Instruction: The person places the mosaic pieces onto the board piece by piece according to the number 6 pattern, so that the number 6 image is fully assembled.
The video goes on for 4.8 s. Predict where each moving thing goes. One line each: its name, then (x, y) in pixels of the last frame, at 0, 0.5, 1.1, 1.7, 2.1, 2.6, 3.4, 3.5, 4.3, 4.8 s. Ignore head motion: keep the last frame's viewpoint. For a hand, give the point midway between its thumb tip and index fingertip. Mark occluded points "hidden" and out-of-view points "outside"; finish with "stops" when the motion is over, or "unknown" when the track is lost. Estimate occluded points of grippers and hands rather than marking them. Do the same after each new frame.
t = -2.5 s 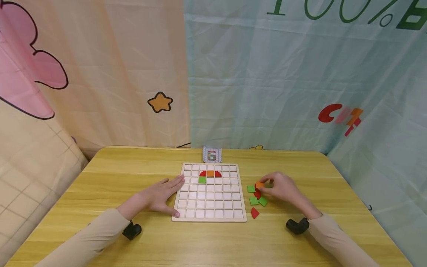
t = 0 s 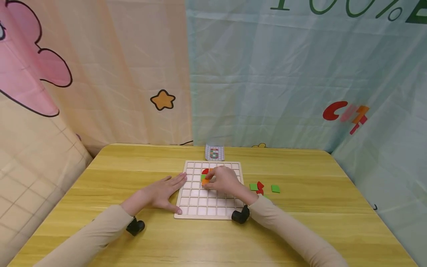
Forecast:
right hand: (202, 185) (201, 187) (201, 187) (203, 187) (215, 184) (234, 182) (265, 183) (267, 184) (274, 190) (275, 190)

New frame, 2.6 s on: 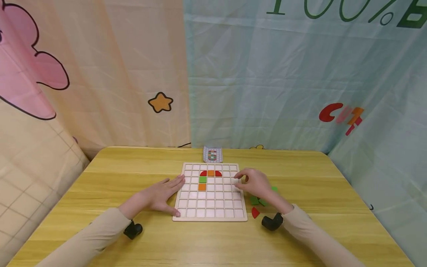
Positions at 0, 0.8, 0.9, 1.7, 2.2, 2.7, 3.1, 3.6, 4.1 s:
green square tile: (274, 189) (274, 189) (274, 189) (273, 190) (273, 190) (273, 190) (272, 189) (265, 187) (252, 182)
right hand: (232, 183) (263, 184) (265, 185) (272, 191) (273, 191) (272, 191) (270, 192) (265, 189) (251, 186)

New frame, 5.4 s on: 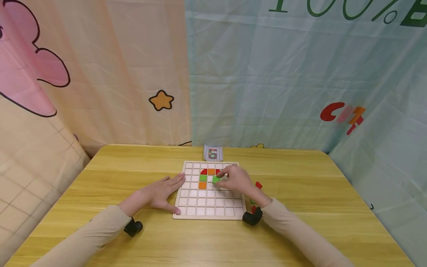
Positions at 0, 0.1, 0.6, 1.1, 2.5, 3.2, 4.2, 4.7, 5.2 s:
right hand: (214, 183) (212, 184) (209, 187) (209, 187) (219, 184) (241, 182) (257, 187) stops

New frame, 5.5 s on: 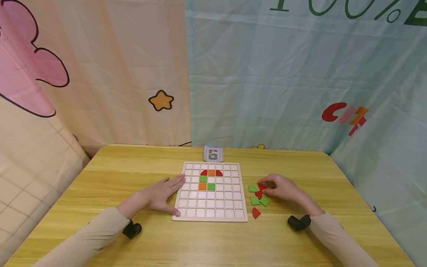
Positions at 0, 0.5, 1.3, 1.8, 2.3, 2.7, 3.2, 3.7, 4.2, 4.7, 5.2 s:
red quarter-circle tile: (262, 187) (263, 186) (255, 183) (242, 184) (230, 184) (223, 184) (219, 186) stops
right hand: (259, 189) (259, 189) (251, 186) (237, 187) (225, 187) (218, 187) (214, 188) (215, 188) (226, 184) (242, 183) (250, 189)

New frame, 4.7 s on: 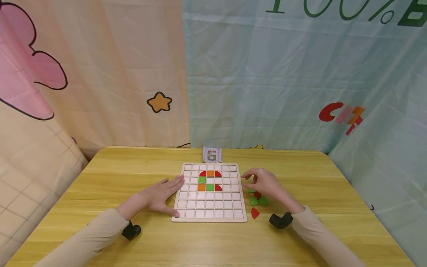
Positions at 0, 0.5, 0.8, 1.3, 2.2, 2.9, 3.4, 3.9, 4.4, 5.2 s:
green square tile: (252, 191) (252, 191) (251, 188) (251, 189) (246, 188) (234, 188) (224, 190) (219, 194) stops
right hand: (241, 183) (249, 189) (249, 190) (250, 191) (244, 190) (231, 191) (221, 193) (216, 196) stops

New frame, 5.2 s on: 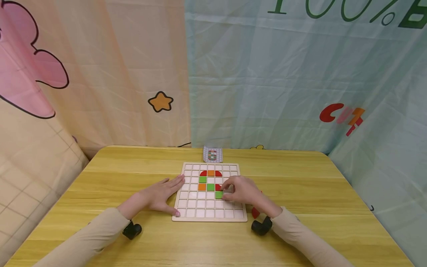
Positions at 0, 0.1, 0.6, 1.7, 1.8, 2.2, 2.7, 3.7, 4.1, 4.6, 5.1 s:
red quarter-circle tile: (261, 193) hidden hidden (258, 194) (258, 194) (258, 192) (257, 191) (255, 191) (255, 191) (254, 191) (247, 192)
right hand: (219, 195) (221, 195) (232, 191) (255, 193) (255, 194) (256, 194) (255, 194) (254, 194) (252, 194) (251, 195) (243, 196)

